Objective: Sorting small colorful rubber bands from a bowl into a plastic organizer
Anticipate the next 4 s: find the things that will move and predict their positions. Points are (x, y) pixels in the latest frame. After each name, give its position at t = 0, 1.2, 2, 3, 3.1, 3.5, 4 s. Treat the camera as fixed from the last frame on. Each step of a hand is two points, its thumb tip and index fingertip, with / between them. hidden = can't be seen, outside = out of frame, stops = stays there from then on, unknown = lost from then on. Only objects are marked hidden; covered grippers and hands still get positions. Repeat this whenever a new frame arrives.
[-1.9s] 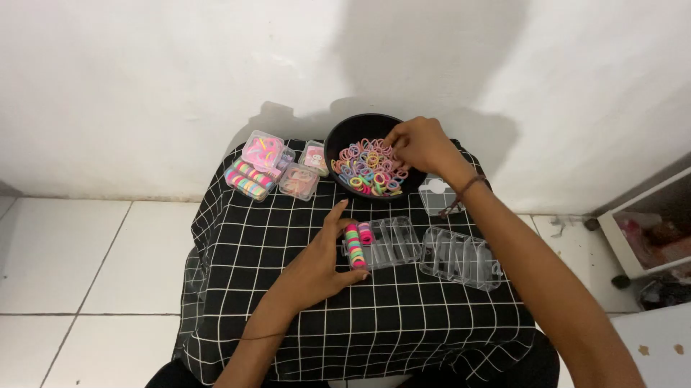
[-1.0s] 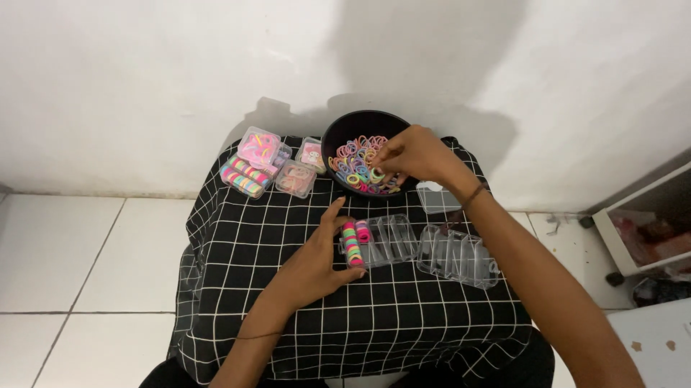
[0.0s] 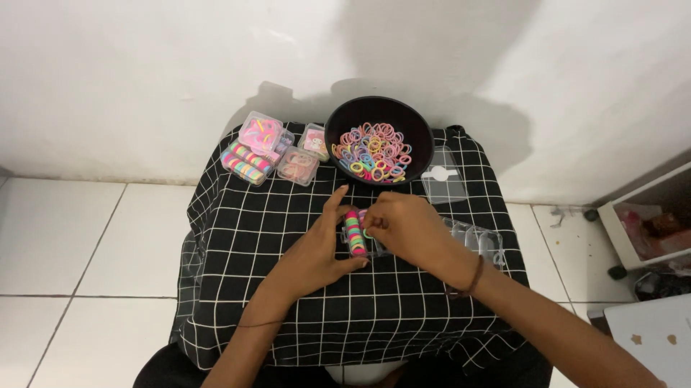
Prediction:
mint green rubber band: hidden hidden hidden hidden hidden (382, 149) (368, 229)
right hand: (370, 230)/(372, 228) (370, 235)/(367, 224) (368, 230)/(370, 217) (368, 161)/(367, 160) (368, 159)/(368, 156) (389, 153)/(386, 146) (374, 231)/(377, 224)

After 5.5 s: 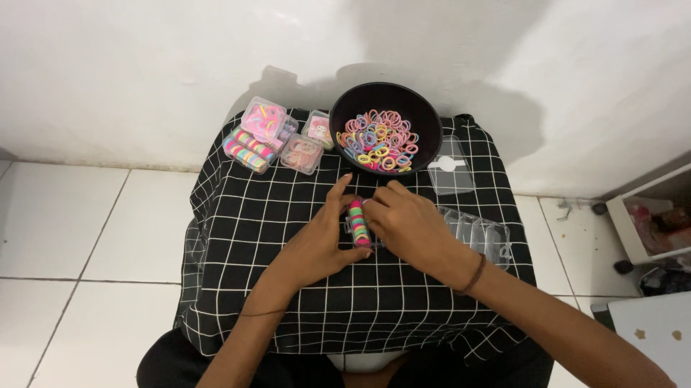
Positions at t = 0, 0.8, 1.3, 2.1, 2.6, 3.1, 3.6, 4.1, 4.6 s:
light blue rubber band: hidden hidden hidden (399, 130) (424, 191) (432, 240) (427, 245) (420, 255) (441, 276)
left hand: (368, 254)/(349, 173) (368, 257)/(347, 177) (367, 258)/(346, 178) (369, 259)/(348, 179) (356, 215)/(352, 176) (425, 255)/(423, 250) (422, 251)/(420, 246) (417, 266)/(414, 259) (429, 318)/(445, 283)
right hand: (371, 219)/(373, 218) (396, 143)/(394, 143) (383, 139)/(381, 136) (400, 118)/(396, 132) (434, 203)/(421, 194) (429, 247)/(433, 243) (430, 257)/(425, 251) (434, 271)/(420, 244) (460, 273)/(429, 263)

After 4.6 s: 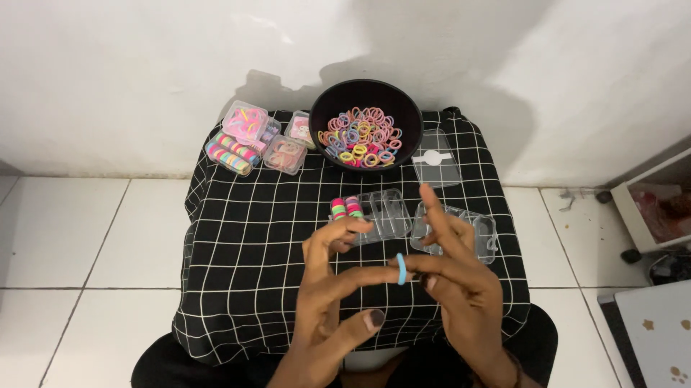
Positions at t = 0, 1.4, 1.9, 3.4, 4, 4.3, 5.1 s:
light blue rubber band: (402, 269) (396, 277) (393, 279) (359, 215) (359, 223) stops
left hand: (379, 311)/(404, 276) (395, 285)/(398, 289) (384, 278)/(393, 278) (355, 253)/(328, 187) (356, 253)/(323, 186) stops
right hand: (425, 266)/(396, 258) (439, 271)/(405, 269) (405, 276)/(399, 270) (365, 208)/(367, 206) (364, 216)/(367, 221) (358, 212)/(354, 209) (352, 215)/(332, 194)

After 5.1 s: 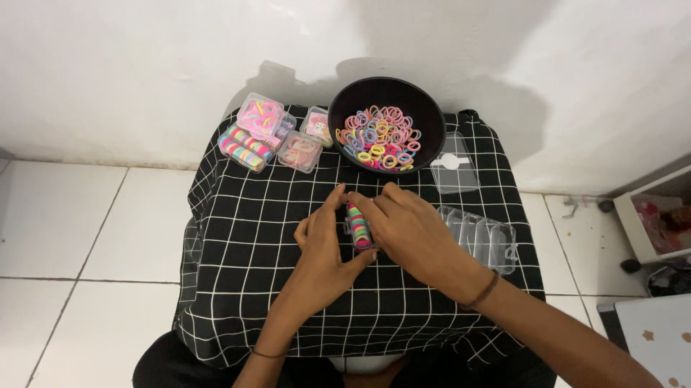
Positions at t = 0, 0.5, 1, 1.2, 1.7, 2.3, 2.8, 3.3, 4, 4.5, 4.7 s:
yellow rubber band: hidden (378, 150) (378, 150) (378, 150) (378, 150) (378, 150) (378, 150) (378, 150) (386, 140) (374, 222) (374, 229)
left hand: (373, 259)/(340, 186) (377, 260)/(342, 186) (374, 232)/(379, 164) (376, 237)/(391, 161) (370, 226)/(384, 156) (375, 227)/(385, 155) (388, 267)/(357, 177) (374, 252)/(348, 184) (373, 252)/(342, 182) (370, 256)/(339, 182) (369, 256)/(338, 182)
right hand: (371, 219)/(352, 196) (389, 210)/(372, 185) (437, 239)/(431, 220) (437, 246)/(434, 231) (438, 248)/(437, 232) (436, 249)/(434, 232) (453, 243)/(443, 233) (397, 142)/(386, 144) (393, 137)/(384, 123) (379, 222)/(379, 221) (377, 229)/(380, 227)

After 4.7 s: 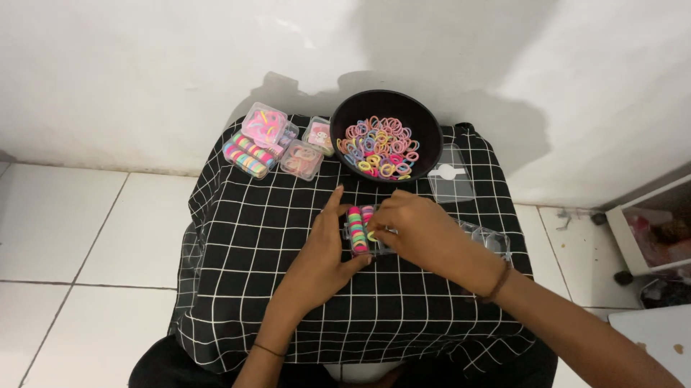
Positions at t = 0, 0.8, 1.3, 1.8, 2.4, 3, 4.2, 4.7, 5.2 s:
pale orange rubber band: hidden hidden hidden hidden (364, 166) (364, 166) (391, 143) (370, 233) (369, 235)
right hand: (376, 236)/(378, 235) (367, 233)/(378, 239) (364, 230)/(372, 235) (371, 227)/(364, 218) (373, 237)/(369, 223) (398, 148)/(402, 148) (389, 140)/(392, 140) (375, 235)/(377, 230) (372, 242)/(370, 236)

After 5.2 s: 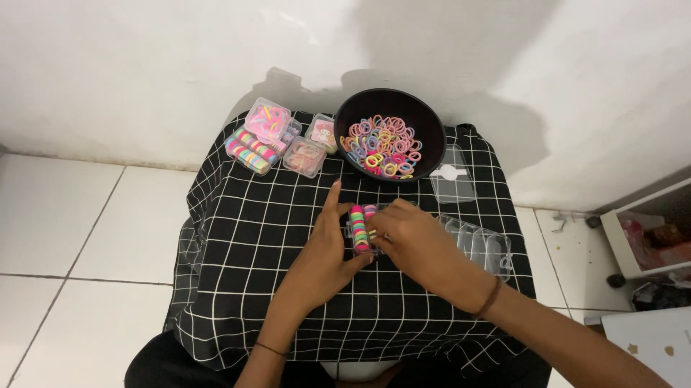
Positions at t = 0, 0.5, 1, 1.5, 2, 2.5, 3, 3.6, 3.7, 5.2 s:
pale yellow rubber band: (371, 162) (371, 162) (371, 162) (371, 162) (371, 162) (375, 159) (381, 213) (375, 240) stops
right hand: (375, 240)/(373, 234) (373, 239)/(370, 228) (386, 228)/(386, 215) (406, 148)/(405, 149) (382, 146)/(386, 156) (379, 154)/(375, 159) (386, 214)/(386, 217) (376, 241)/(384, 240) (377, 241)/(385, 241) (414, 154)/(410, 152)

